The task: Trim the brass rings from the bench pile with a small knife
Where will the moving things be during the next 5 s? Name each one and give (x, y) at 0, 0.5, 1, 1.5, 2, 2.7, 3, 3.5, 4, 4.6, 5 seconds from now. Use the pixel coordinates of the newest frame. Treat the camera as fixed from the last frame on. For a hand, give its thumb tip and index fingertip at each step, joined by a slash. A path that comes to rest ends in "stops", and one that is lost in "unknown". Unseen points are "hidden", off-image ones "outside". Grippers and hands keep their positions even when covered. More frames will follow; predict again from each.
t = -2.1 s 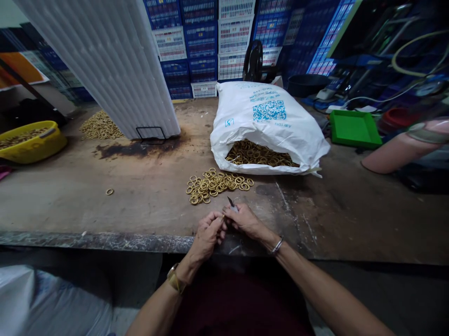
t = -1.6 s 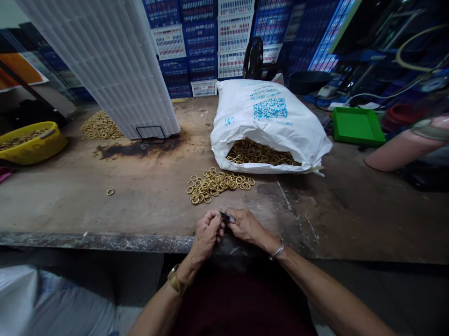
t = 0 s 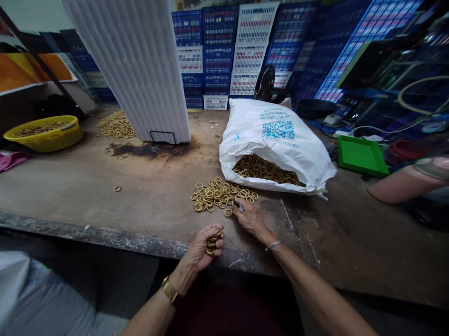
small knife: (239, 206) (240, 210) (243, 219) (244, 220) (244, 217) (234, 230) (236, 213) (232, 211) (240, 218) (238, 217) (238, 215)
handful of brass rings: (212, 245) (210, 247) (221, 239) (221, 231) (225, 241) (216, 233) (223, 248) (215, 245) (209, 226) (211, 228) (217, 240)
brass ring: hidden hidden (232, 222) (232, 224) (231, 225) (228, 226) (229, 232) hidden hidden hidden hidden
brass ring: (228, 213) (228, 213) (228, 213) (228, 213) (228, 213) (228, 213) (228, 213) (227, 218) (226, 223) stops
left hand: (220, 230)/(220, 229) (219, 228)/(214, 232) (231, 221)/(229, 221) (234, 226)/(235, 229) (231, 225)/(229, 231) (230, 228)/(227, 235) (229, 228)/(228, 238) (225, 228)/(220, 229) (223, 219)/(221, 222) (226, 223)/(224, 225) (226, 224)/(223, 227)
right hand: (236, 208)/(234, 207) (238, 214)/(238, 210) (237, 220)/(235, 218) (234, 220)/(234, 224) (234, 219)/(234, 223) (235, 233)/(232, 237) (234, 216)/(232, 213) (231, 215)/(231, 211) (229, 220)/(232, 221) stops

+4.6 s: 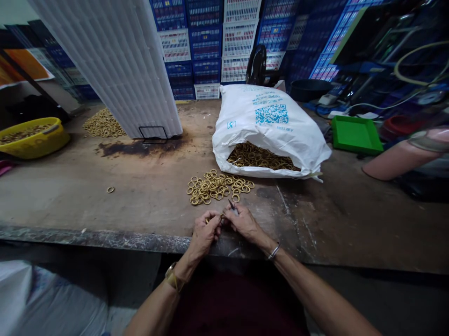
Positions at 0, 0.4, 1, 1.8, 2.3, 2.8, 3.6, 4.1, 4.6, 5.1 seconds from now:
small knife: (234, 207) (234, 206) (226, 220) (239, 197) (239, 199) (243, 200) (241, 210) (240, 204) (238, 213) (232, 218)
handful of brass rings: (208, 221) (214, 231) (207, 224) (204, 273) hidden hidden hidden hidden hidden hidden
brass ring: (236, 198) (236, 198) (236, 198) hidden hidden (235, 203) (230, 214) (231, 213) (231, 213) (227, 217)
left hand: (222, 214)/(221, 217) (222, 216)/(220, 219) (220, 217)/(219, 222) (213, 262)/(211, 266) unknown
right hand: (224, 211)/(226, 214) (226, 211)/(226, 214) (228, 225)/(224, 228) (237, 200)/(241, 196) (241, 204)/(238, 199) (242, 204)/(238, 201) (232, 212)/(233, 214) (233, 209)/(233, 211) (237, 217)/(233, 219) (237, 223)/(231, 224)

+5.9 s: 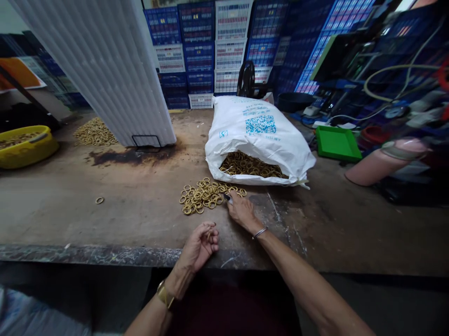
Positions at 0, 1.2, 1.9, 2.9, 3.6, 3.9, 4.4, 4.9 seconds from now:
small knife: (228, 198) (232, 221) (224, 228) (230, 199) (230, 203) (231, 212) (228, 220) (222, 229)
brass ring: hidden (229, 201) (229, 201) hidden (227, 208) (221, 216) (215, 226) (214, 226)
right hand: (231, 202)/(230, 198) (225, 223)/(223, 225) (226, 233)/(221, 233) (231, 202)/(231, 197) (231, 206)/(230, 204) (227, 214)/(226, 214) (218, 221)/(222, 223) (223, 233)/(220, 236)

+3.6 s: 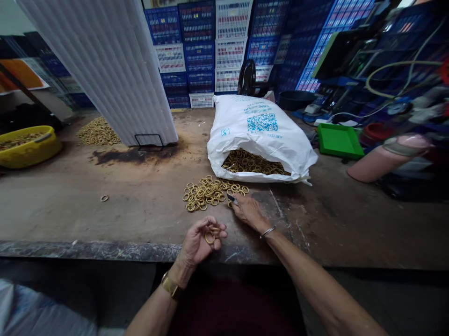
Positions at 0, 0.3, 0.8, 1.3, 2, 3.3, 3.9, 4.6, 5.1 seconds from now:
small knife: (233, 200) (235, 208) (231, 216) (226, 225) (224, 226) (234, 195) (229, 216) (230, 213) (224, 225)
brass ring: (230, 204) (225, 212) (220, 221) (219, 221) (217, 222) hidden hidden hidden hidden
brass ring: hidden hidden (232, 199) (232, 199) (232, 199) hidden (220, 221) stops
left hand: (211, 220)/(213, 223) (217, 217)/(215, 220) (220, 218)/(220, 222) (218, 219)/(219, 224) (217, 219)/(219, 227) (215, 223)/(214, 228) (218, 216)/(217, 220) (221, 223)/(221, 226) (219, 221)/(219, 225)
right hand: (234, 203)/(233, 201) (230, 210)/(229, 210) (222, 217)/(225, 219) (227, 229)/(224, 232) (227, 230)/(222, 231) (233, 199)/(235, 196) (224, 219)/(223, 219) (221, 215)/(222, 218) (228, 229)/(225, 232)

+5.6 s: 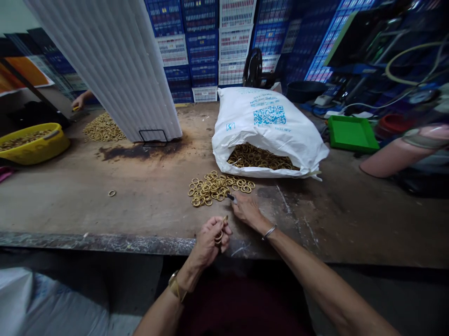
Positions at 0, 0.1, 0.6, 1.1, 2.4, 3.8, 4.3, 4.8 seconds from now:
small knife: (232, 198) (231, 191) (237, 196) (238, 210) (230, 219) (228, 224) (223, 194) (229, 201)
brass ring: hidden hidden (228, 200) (226, 215) (223, 219) (220, 221) hidden hidden
handful of brass rings: (219, 237) (215, 238) (212, 232) (219, 229) hidden hidden (212, 234) (207, 232)
left hand: (223, 221)/(225, 226) (219, 219)/(221, 226) (215, 216)/(214, 219) (224, 212)/(223, 216) (225, 219)/(225, 228) (221, 224)/(220, 232) (214, 218)/(214, 226) (210, 214)/(208, 219)
right hand: (234, 202)/(231, 198) (232, 196)/(231, 191) (231, 199)/(230, 199) (228, 211)/(230, 213) (232, 223)/(229, 226) (229, 228)/(227, 232) (223, 198)/(222, 193) (224, 204)/(223, 204)

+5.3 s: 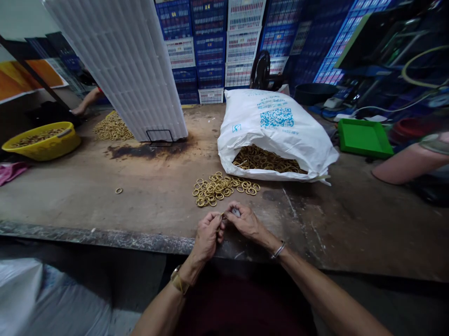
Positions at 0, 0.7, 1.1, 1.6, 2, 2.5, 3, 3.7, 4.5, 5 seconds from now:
small knife: (235, 212) (230, 222) (230, 221) (231, 190) (231, 190) (241, 205) (239, 208) (232, 221) (231, 209) (231, 189)
left hand: (222, 215)/(222, 218) (224, 216)/(224, 220) (223, 218)/(224, 224) (220, 217)/(223, 227) (220, 220)/(222, 221) (227, 222)/(230, 216) (231, 221)/(230, 225) (225, 217)/(225, 221) (230, 224)/(230, 231) (218, 219)/(221, 221)
right hand: (226, 214)/(228, 216) (231, 226)/(231, 229) (232, 226)/(230, 229) (230, 193)/(230, 189) (231, 193)/(230, 192) (230, 214)/(232, 211) (227, 213)/(231, 218) (232, 224)/(229, 228) (234, 215)/(230, 216) (232, 192)/(232, 190)

